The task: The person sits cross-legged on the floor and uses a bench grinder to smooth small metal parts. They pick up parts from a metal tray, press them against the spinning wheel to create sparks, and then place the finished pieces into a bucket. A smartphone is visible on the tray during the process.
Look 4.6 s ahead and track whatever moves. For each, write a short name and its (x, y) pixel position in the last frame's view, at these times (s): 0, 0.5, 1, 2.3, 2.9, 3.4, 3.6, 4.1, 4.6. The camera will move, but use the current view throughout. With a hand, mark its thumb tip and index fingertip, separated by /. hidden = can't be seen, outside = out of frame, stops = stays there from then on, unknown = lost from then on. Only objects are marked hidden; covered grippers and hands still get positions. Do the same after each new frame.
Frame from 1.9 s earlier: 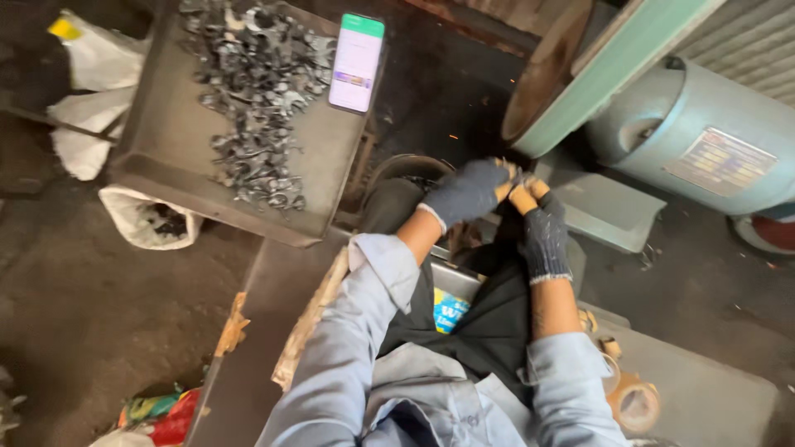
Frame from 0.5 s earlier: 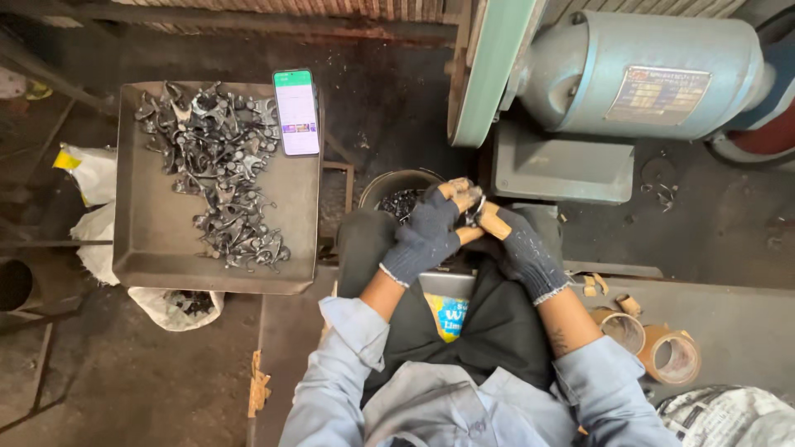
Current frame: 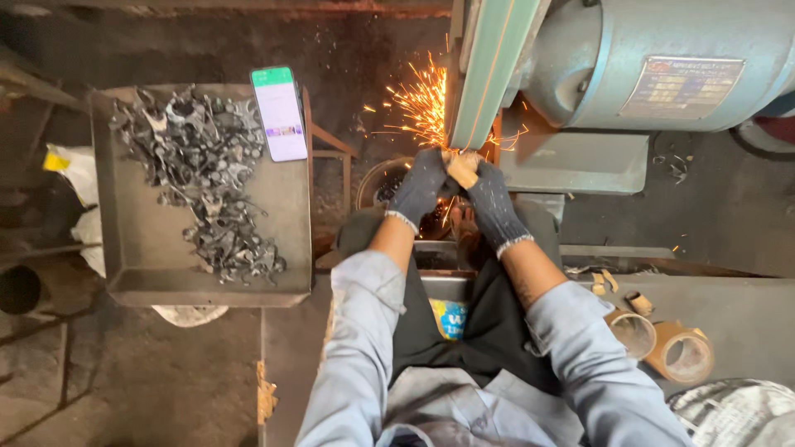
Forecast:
small forked metal part: (457, 154) (463, 170) (488, 157) hidden hidden hidden hidden hidden hidden
small forked metal part: hidden hidden hidden (443, 213) (457, 156) (475, 150) (470, 151) (478, 177) (456, 150)
left hand: (462, 167)/(472, 168) (472, 204)/(467, 174) (479, 181)/(479, 188) (441, 233)/(439, 219) (459, 168)/(450, 177) (469, 159)/(471, 159) (470, 160)/(469, 155) (476, 196)/(465, 172) (458, 165)/(451, 160)
right hand: (452, 173)/(454, 173) (461, 178)/(452, 174) (488, 163)/(477, 162) (452, 206)/(442, 211) (470, 158)/(448, 165) (486, 158)/(477, 158) (482, 155)/(471, 155) (481, 178)/(488, 157) (456, 149)/(454, 159)

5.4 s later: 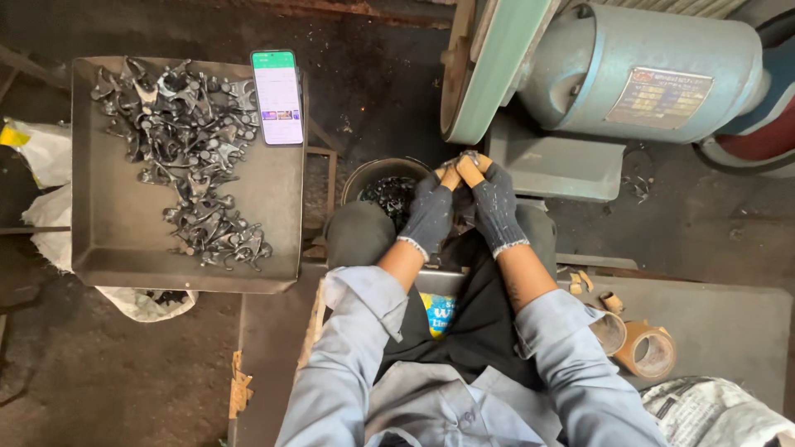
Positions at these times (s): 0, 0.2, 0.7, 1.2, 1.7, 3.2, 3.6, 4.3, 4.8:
small forked metal part: (465, 158) (439, 147) (493, 163) (490, 262) (475, 185) (478, 214) (460, 156) (469, 208) (450, 153)
left hand: (453, 169)/(460, 168) (442, 153)/(443, 148) (483, 174)/(483, 167) (476, 270)/(479, 254) (466, 198)/(470, 198) (472, 234)/(478, 197) (458, 172)/(467, 165) (473, 230)/(476, 194) (457, 162)/(466, 166)
right hand: (464, 159)/(455, 159) (452, 152)/(441, 154) (495, 173)/(482, 160) (485, 277)/(490, 234) (481, 198)/(471, 192) (473, 240)/(480, 199) (447, 167)/(445, 161) (478, 214)/(457, 199) (447, 170)/(447, 173)

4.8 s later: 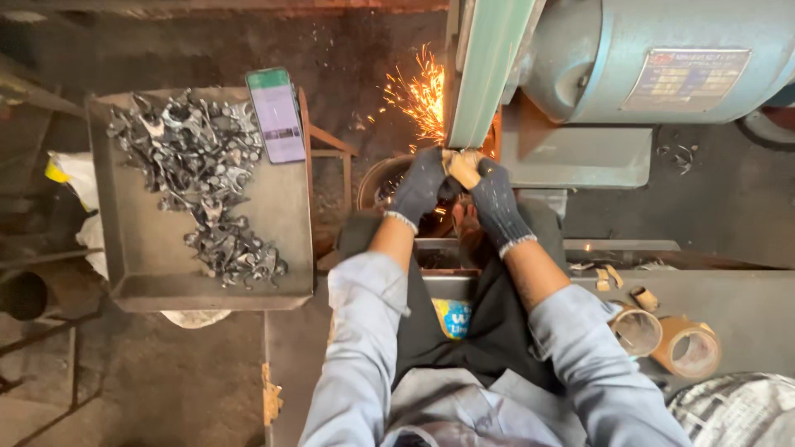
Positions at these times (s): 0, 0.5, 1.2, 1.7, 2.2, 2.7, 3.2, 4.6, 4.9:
small forked metal part: (457, 153) (466, 163) (489, 140) (444, 231) hidden hidden hidden hidden hidden
small forked metal part: hidden hidden hidden hidden hidden (271, 177) (447, 215) (482, 148) (481, 142)
left hand: (465, 161)/(476, 165) (476, 199)/(471, 177) (494, 155)/(505, 165) (298, 125)/(294, 107) (251, 158)/(249, 142) (284, 192)/(286, 185) (449, 227)/(442, 213) (482, 154)/(478, 150) (483, 148)/(487, 146)
right hand: (454, 171)/(457, 172) (465, 174)/(456, 168) (505, 131)/(500, 138) (460, 228)/(461, 209) (429, 260)/(432, 236) (425, 265)/(429, 240) (459, 217)/(447, 209) (495, 154)/(483, 155) (492, 148)/(480, 148)

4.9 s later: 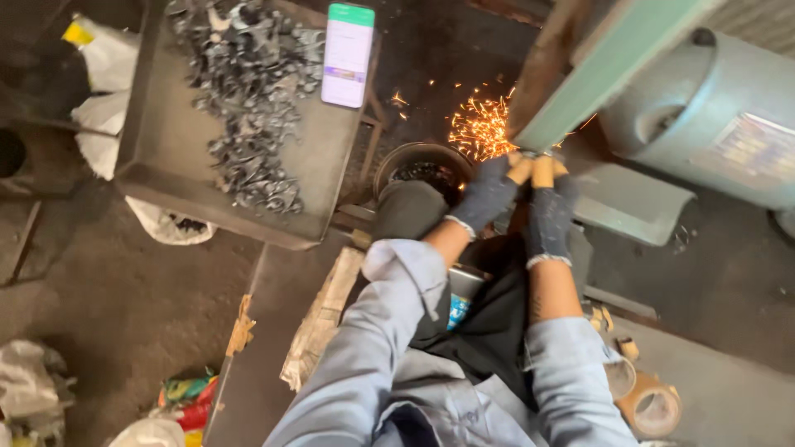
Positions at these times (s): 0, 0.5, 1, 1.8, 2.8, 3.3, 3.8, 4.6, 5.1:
small forked metal part: (532, 154) (525, 176) (518, 155) (517, 153) (510, 198) (520, 151) (514, 198) (519, 152) (523, 210)
left hand: (531, 160)/(533, 161) (514, 192)/(514, 183) (508, 173)/(511, 164) (506, 166)/(526, 170) (497, 226)/(511, 191) (523, 172)/(528, 165) (515, 238)/(516, 182) (533, 168)/(541, 171) (519, 239)/(533, 207)
right hand: (543, 162)/(530, 159) (522, 181)/(529, 169) (521, 159)/(518, 162) (514, 156)/(510, 165) (504, 209)/(504, 205) (521, 161)/(515, 157) (515, 211)/(502, 200) (522, 166)/(510, 163) (538, 195)/(521, 191)

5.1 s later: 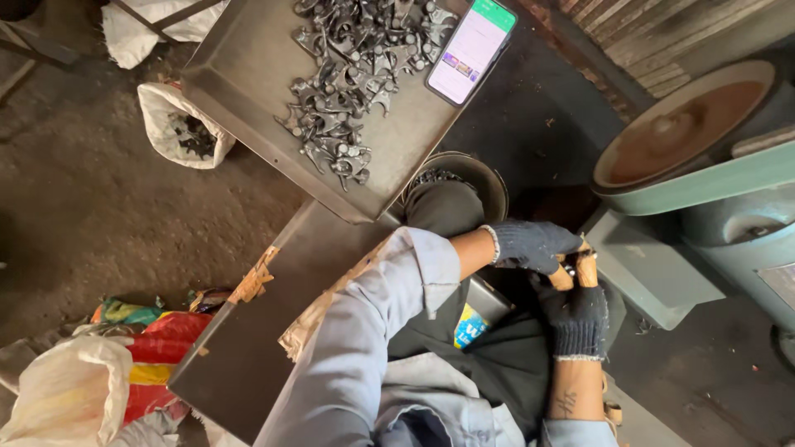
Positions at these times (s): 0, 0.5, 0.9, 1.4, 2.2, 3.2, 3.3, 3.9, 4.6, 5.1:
small forked metal part: (573, 261) (576, 255) (570, 241) (562, 243) (565, 242) (580, 211) (581, 208) (608, 218) hidden hidden
left hand: (564, 287)/(583, 261) (565, 284)/(592, 241) (564, 266)/(563, 242) (553, 264)/(555, 256) (556, 274)/(557, 259) (554, 232)/(545, 230) (552, 229)/(543, 229) (620, 233)/(621, 238) (407, 118)/(411, 116) (536, 254)/(551, 217)
right hand: (594, 252)/(573, 241) (541, 266)/(566, 239) (580, 245)/(574, 235) (570, 247)/(565, 231) (564, 242)/(559, 229) (588, 214)/(568, 215) (588, 211)/(567, 214) (634, 213)/(617, 208) (479, 267)/(487, 244) (543, 240)/(534, 222)

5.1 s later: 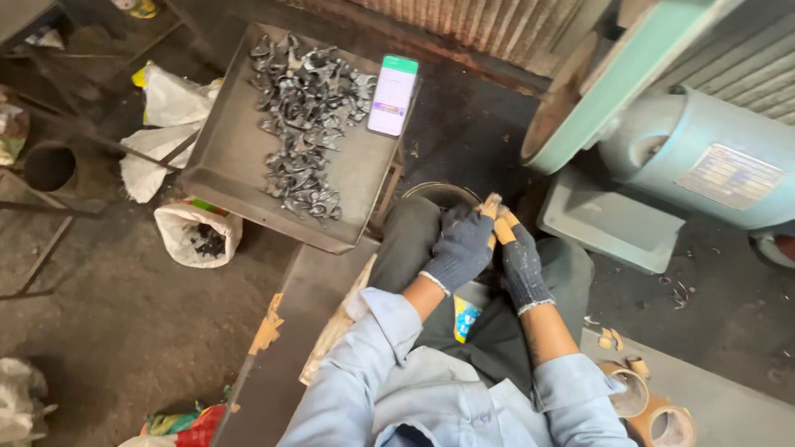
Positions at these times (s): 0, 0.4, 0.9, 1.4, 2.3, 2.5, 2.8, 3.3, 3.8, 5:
small forked metal part: (494, 206) (520, 208) (531, 185) (543, 187) (530, 187) (526, 188) (530, 185) (522, 186) (537, 189) (522, 194)
left hand: (495, 231)/(495, 196) (508, 208)/(499, 214) (526, 195)/(531, 193) (542, 193)/(545, 192) (528, 200)/(527, 196) (523, 203)/(516, 200) (529, 192)/(526, 186) (518, 193)/(527, 192) (534, 197)/(531, 198) (519, 201)/(530, 197)
right hand: (498, 218)/(490, 208) (528, 218)/(511, 220) (540, 193)/(528, 193) (554, 186)/(545, 186) (533, 183)/(529, 190) (534, 186)/(524, 191) (539, 192)/(524, 187) (528, 185)/(521, 192) (546, 194)/(535, 195) (509, 200)/(510, 200)

